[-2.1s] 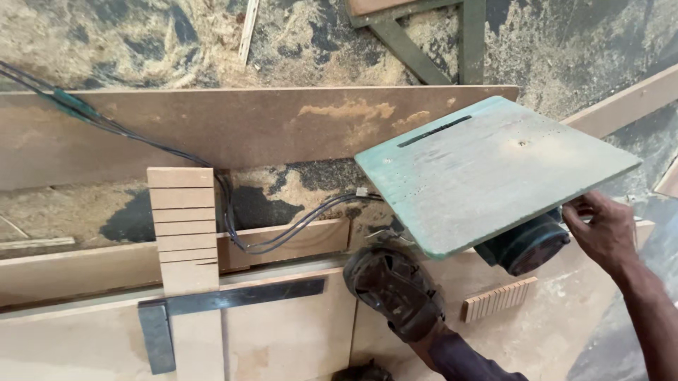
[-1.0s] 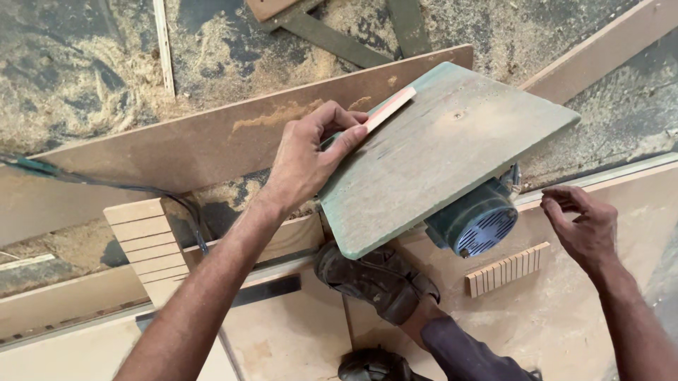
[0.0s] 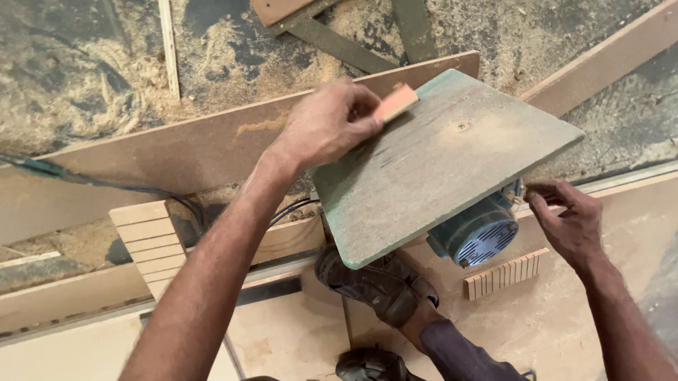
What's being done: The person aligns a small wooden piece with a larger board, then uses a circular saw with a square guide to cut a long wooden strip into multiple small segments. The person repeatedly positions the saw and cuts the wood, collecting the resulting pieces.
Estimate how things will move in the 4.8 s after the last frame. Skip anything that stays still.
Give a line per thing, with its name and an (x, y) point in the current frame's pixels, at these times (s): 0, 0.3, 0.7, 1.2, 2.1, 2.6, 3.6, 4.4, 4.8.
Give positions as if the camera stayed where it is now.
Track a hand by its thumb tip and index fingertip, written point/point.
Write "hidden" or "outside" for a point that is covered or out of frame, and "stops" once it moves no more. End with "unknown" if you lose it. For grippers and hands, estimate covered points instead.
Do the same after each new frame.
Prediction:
circular saw with green base plate: (450, 178) (441, 171) (438, 171) (439, 174) (432, 177) (430, 171) (471, 208) (390, 219) (371, 150)
small reddish wooden piece: (394, 105) (259, 61) (239, 67) stops
black metal try square: (265, 290) (265, 290) (265, 290) (265, 290) (265, 290) (265, 290) (265, 290) (265, 290) (185, 338)
left hand: (376, 118)/(370, 106) (258, 110)/(232, 66) (317, 256)/(302, 170) (330, 246)/(319, 166) (387, 248)/(375, 219) (440, 251)/(383, 217) (465, 202)/(429, 195) (384, 262)/(380, 251) (211, 354)/outside
right hand: (533, 192)/(532, 181) (544, 123)/(529, 111) (545, 99)/(510, 100) (554, 103)/(517, 103) (512, 106)/(491, 102) (517, 87)/(478, 102) (580, 169)/(521, 158) (568, 166)/(511, 127) (496, 118)/(492, 116)

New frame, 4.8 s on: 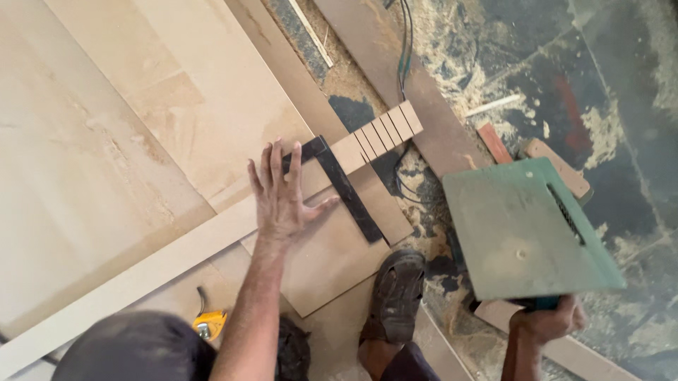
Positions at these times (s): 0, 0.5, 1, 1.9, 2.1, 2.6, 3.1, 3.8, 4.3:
circular saw with green base plate: (524, 233) (519, 240) (477, 253) (422, 195) (563, 173) outside (445, 194) (639, 132) outside
black metal try square: (335, 175) (327, 168) (328, 177) (329, 175) (323, 177) (318, 175) (321, 179) (313, 181) (322, 192)
left hand: (337, 198)/(299, 146) (322, 193)/(303, 151) (322, 200)/(302, 159) (325, 195)/(306, 154) (321, 196)/(301, 155) (321, 194)/(300, 152) (323, 193)/(306, 154) (319, 192)/(298, 150) (323, 196)/(305, 155)
right hand: (563, 290)/(555, 290) (546, 281)/(543, 275) (534, 269)/(548, 205) (479, 202)/(482, 189) (668, 168)/(630, 165) outside (486, 213)/(494, 181) (636, 217)/(659, 194) outside

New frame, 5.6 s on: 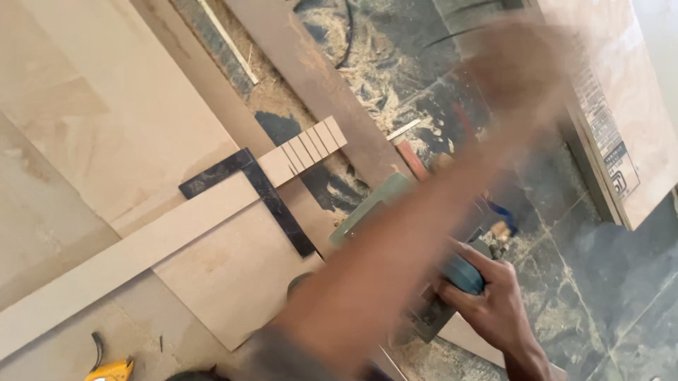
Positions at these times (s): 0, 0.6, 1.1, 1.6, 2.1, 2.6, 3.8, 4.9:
circular saw with green base plate: (440, 259) (412, 246) (361, 195) (339, 184) (324, 175) (289, 126) (421, 238) (438, 250)
black metal try square: (262, 184) (262, 184) (242, 188) (227, 176) (215, 187) (208, 188) (270, 193) (311, 196)
left hand: (459, 132)/(453, 134) (341, 119)/(339, 116) (262, 209)/(246, 164) (258, 208)/(246, 165) (260, 209)/(245, 165) (260, 207)/(246, 164) (261, 209)/(249, 167) (255, 205)/(252, 170)
right hand: (449, 295)/(448, 246) (455, 248)/(456, 212) (391, 220)/(402, 192) (361, 220)/(374, 192) (348, 203)/(362, 174) (322, 142)/(338, 113) (462, 249)/(466, 226) (443, 292)/(438, 287)

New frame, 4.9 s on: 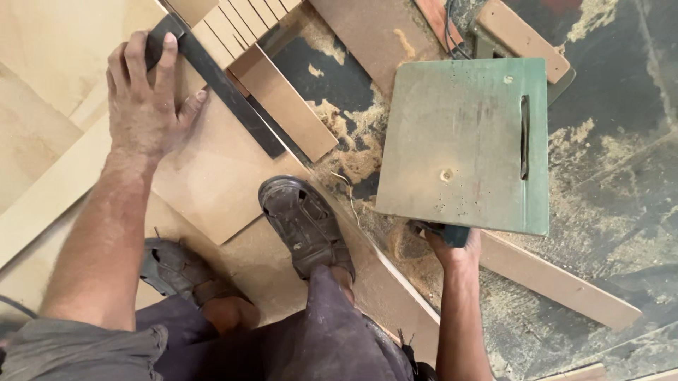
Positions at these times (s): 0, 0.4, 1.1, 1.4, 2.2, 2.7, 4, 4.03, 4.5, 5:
circular saw with green base plate: (466, 148) (466, 147) (422, 136) (209, 146) (97, 47) (94, 30) (461, 99) (456, 99) (444, 114) (444, 114)
black metal try square: (212, 74) (212, 71) (171, 70) (169, 71) (173, 58) (170, 54) (171, 47) (157, 33) outside outside
long pale wooden strip with saw cuts: (95, 159) (95, 159) (95, 159) (95, 159) (95, 159) (95, 159) (95, 159) (95, 159) (89, 146) (90, 168)
left hand: (200, 97)/(169, 47) (202, 97)/(168, 48) (193, 101)/(151, 44) (195, 99)/(155, 40) (202, 92)/(163, 37) (202, 90)/(167, 36) (138, 42)/(117, 17) (130, 37)/(106, 16) (173, 115)/(121, 51) (149, 156)/(133, 132)
right hand: (464, 202)/(460, 195) (473, 203)/(464, 193) (524, 200)/(527, 186) (376, 164)/(406, 30) (252, 98)/(290, 42) (239, 89)/(280, 36) (482, 160)/(478, 157) (472, 160)/(465, 158) (310, 154)/(316, 129) (216, 102)/(215, 83)

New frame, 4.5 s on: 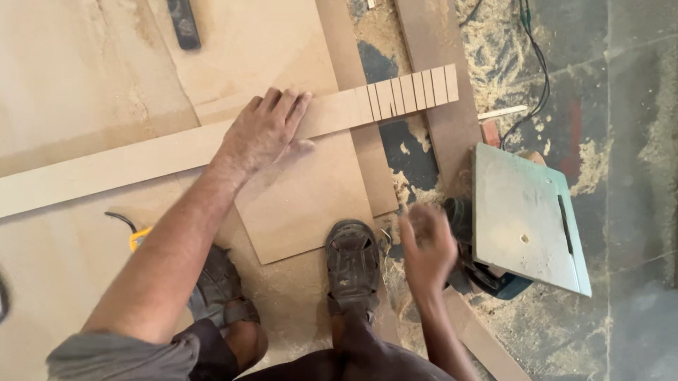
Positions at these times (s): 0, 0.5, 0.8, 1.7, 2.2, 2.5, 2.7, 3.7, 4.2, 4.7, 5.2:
circular saw with green base plate: (522, 222) (522, 222) (522, 222) (522, 222) (522, 222) (522, 222) (522, 222) (510, 239) (502, 330) (531, 321) (505, 330)
long pale wooden strip with saw cuts: (217, 143) (207, 165) (213, 162) (197, 163) (195, 162) (196, 164) (196, 165) (517, 175) stops
long brown MDF board: (445, 111) (445, 111) (445, 111) (445, 111) (445, 111) (445, 111) (445, 111) (445, 111) (445, 111) (445, 111) (429, 120)
left hand: (310, 148)/(303, 89) (282, 174)/(272, 149) (276, 159)/(265, 148) (271, 159)/(266, 146) (268, 150)/(275, 137) (273, 171)/(264, 137) (287, 156)/(279, 126) (277, 122)/(295, 117) (332, 177)/(342, 171) (491, 259)/(497, 261) (471, 213)/(477, 203)
right hand: (407, 217)/(422, 201) (353, 152)/(360, 139) (352, 150)/(359, 141) (346, 148)/(364, 144) (358, 137)/(358, 130) (368, 155)/(364, 139) (391, 218)/(395, 212) (517, 289)/(506, 286) (500, 352)/(494, 344) (489, 337)/(500, 327) (483, 351)/(486, 354)

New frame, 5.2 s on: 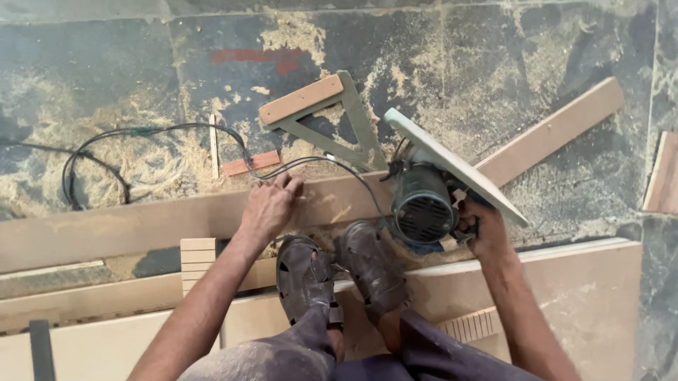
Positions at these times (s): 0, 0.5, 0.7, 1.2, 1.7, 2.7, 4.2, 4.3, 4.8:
circular saw with green base plate: (440, 185) (408, 163) (412, 168) (412, 169) (410, 169) (413, 166) (409, 170) (412, 170) (408, 158)
long pale wooden strip with saw cuts: (199, 275) (199, 275) (199, 275) (199, 275) (202, 318) (228, 268) stops
left hand: (301, 198)/(296, 183) (287, 170)/(283, 165) (244, 154)/(241, 144) (219, 266)/(174, 251) (212, 290)/(189, 268) (257, 261)/(211, 244) (354, 212)/(359, 192) (353, 213)/(356, 194) (361, 191)/(332, 121)
right hand: (466, 203)/(470, 200) (444, 173)/(446, 176) (450, 159)/(445, 171) (445, 163)/(444, 171) (435, 165)/(431, 169) (437, 160)/(434, 162) (453, 177)/(450, 179) (453, 176)/(449, 178) (444, 173)/(442, 172)

